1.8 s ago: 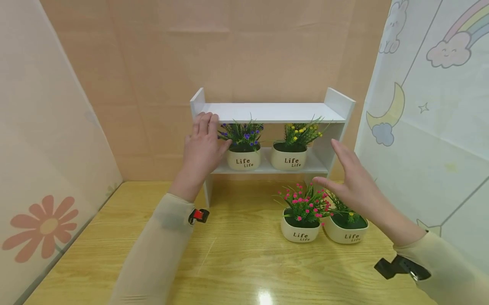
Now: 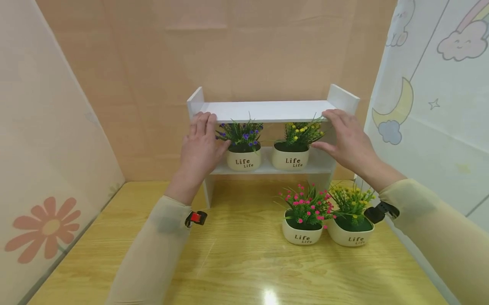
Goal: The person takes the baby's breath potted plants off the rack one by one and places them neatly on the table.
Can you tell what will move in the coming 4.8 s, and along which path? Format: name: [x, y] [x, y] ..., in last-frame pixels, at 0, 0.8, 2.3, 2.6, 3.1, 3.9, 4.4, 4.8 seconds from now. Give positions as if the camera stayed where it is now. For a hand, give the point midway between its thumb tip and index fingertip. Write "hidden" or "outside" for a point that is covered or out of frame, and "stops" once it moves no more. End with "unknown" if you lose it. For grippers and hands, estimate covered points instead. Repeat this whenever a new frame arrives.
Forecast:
left hand: [225, 128] [225, 129] [223, 157] [228, 155] [235, 149] [242, 148] stops

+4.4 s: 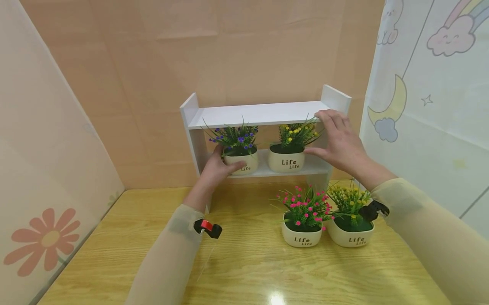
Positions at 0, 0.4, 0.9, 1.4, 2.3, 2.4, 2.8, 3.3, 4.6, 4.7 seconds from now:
purple-flowered plant in cream pot: [240, 152] [240, 153] [237, 156] [236, 161] [237, 181] [237, 184] [242, 194] [247, 204] [254, 220] [254, 220]
left hand: [239, 151] [240, 155] [238, 159] [237, 167] [240, 188] [240, 189] [246, 200] [251, 209] [262, 223] [262, 223]

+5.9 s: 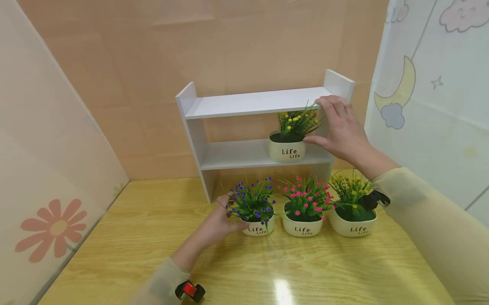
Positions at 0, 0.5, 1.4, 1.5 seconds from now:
left hand: [248, 210] [237, 202] [246, 164] [250, 158]

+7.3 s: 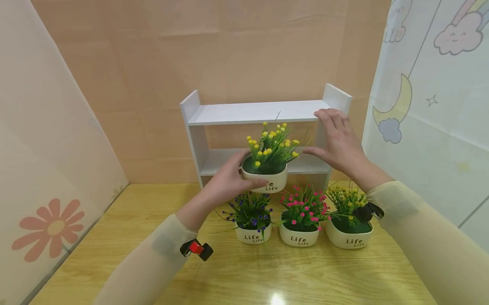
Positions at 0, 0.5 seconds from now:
yellow-flowered plant in cream pot: [266, 164] [245, 163]
left hand: [263, 164] [246, 170]

